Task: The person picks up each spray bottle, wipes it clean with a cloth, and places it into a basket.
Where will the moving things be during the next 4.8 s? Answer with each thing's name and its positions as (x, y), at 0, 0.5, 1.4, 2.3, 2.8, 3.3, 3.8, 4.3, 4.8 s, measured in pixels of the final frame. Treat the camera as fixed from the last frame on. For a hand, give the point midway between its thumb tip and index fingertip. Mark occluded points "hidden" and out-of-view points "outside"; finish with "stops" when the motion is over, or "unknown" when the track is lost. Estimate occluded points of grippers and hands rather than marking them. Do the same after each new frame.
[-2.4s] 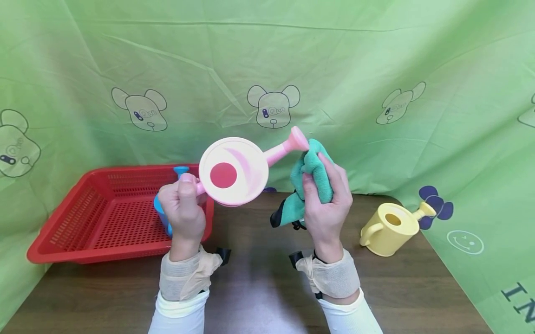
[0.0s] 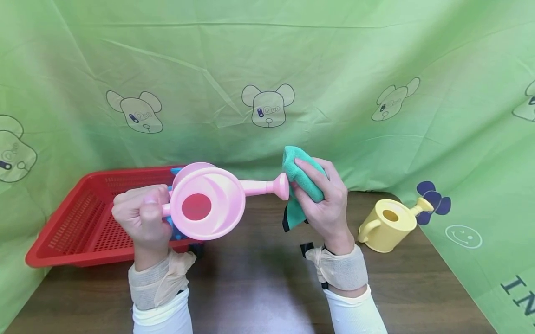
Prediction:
pink watering can: hidden (207, 205) (216, 211) (221, 209) (218, 199) (229, 195) (221, 195) (222, 201) (223, 196)
green cleaning cloth: (301, 180) (286, 186) (275, 192) (272, 192) (275, 188) (281, 185) (278, 198) (284, 216) (287, 199)
right hand: (301, 172) (288, 183) (277, 195) (266, 198) (278, 189) stops

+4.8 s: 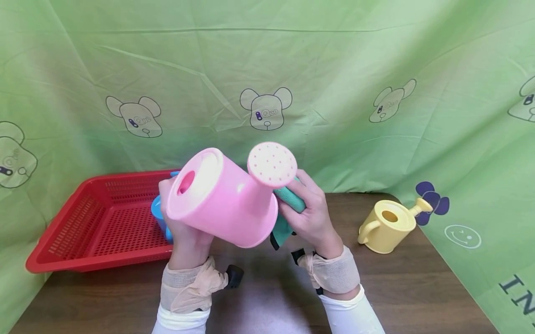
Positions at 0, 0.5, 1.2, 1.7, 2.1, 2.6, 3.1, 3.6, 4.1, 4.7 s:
pink watering can: (222, 198) (216, 179) (210, 167) (210, 161) (206, 161) (210, 165) (217, 171) (214, 167) (233, 170) (227, 180)
green cleaning cloth: (286, 200) (278, 193) (270, 195) (260, 202) (257, 206) (269, 199) (279, 193) stops
left hand: (192, 178) (179, 184) (181, 186) (185, 184) (186, 185) (190, 184) (189, 188) (178, 190) (206, 193) (217, 204)
right hand: (280, 189) (278, 188) (270, 192) (259, 203) (255, 208) (268, 198) (278, 191) (276, 190) (279, 188) (278, 186)

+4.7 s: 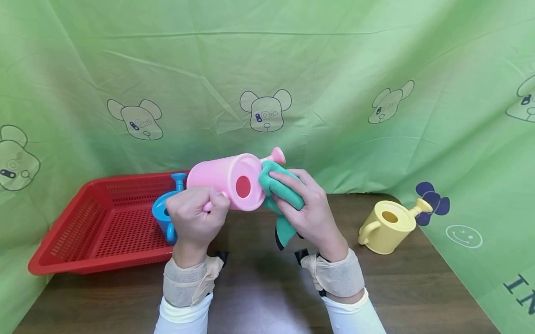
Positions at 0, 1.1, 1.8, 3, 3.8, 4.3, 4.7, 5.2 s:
pink watering can: (227, 181) (225, 189) (234, 195) (246, 242) (260, 252) (279, 262) (286, 264) (281, 263)
green cleaning cloth: (279, 193) (269, 200) (269, 203) (287, 207) (303, 218) (293, 208) (286, 203) (291, 211)
left hand: (218, 205) (218, 198) (222, 204) (206, 224) (236, 228) (254, 240) (262, 241) (261, 234)
right hand: (278, 187) (268, 200) (269, 202) (286, 207) (300, 223) (294, 213) (289, 209) (296, 220)

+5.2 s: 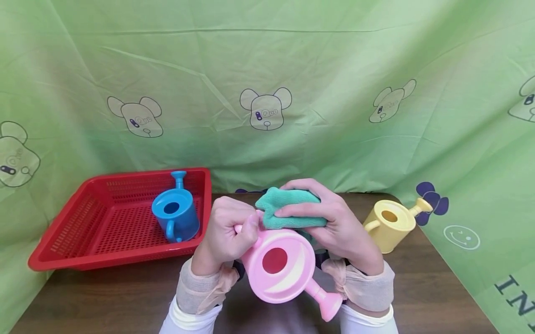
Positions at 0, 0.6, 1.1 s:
pink watering can: (278, 262) (250, 228) (168, 185)
green cleaning cloth: (289, 210) (309, 201) (332, 186)
left hand: (259, 233) (213, 210) (130, 189)
right hand: (294, 218) (312, 208) (338, 182)

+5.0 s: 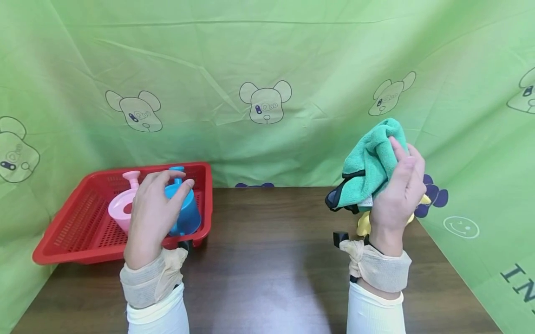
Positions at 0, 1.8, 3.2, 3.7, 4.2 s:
green cleaning cloth: hidden (506, 186) (506, 183) (498, 180) (491, 178)
yellow watering can: (367, 224) (388, 217) (368, 217) (326, 197) (291, 175)

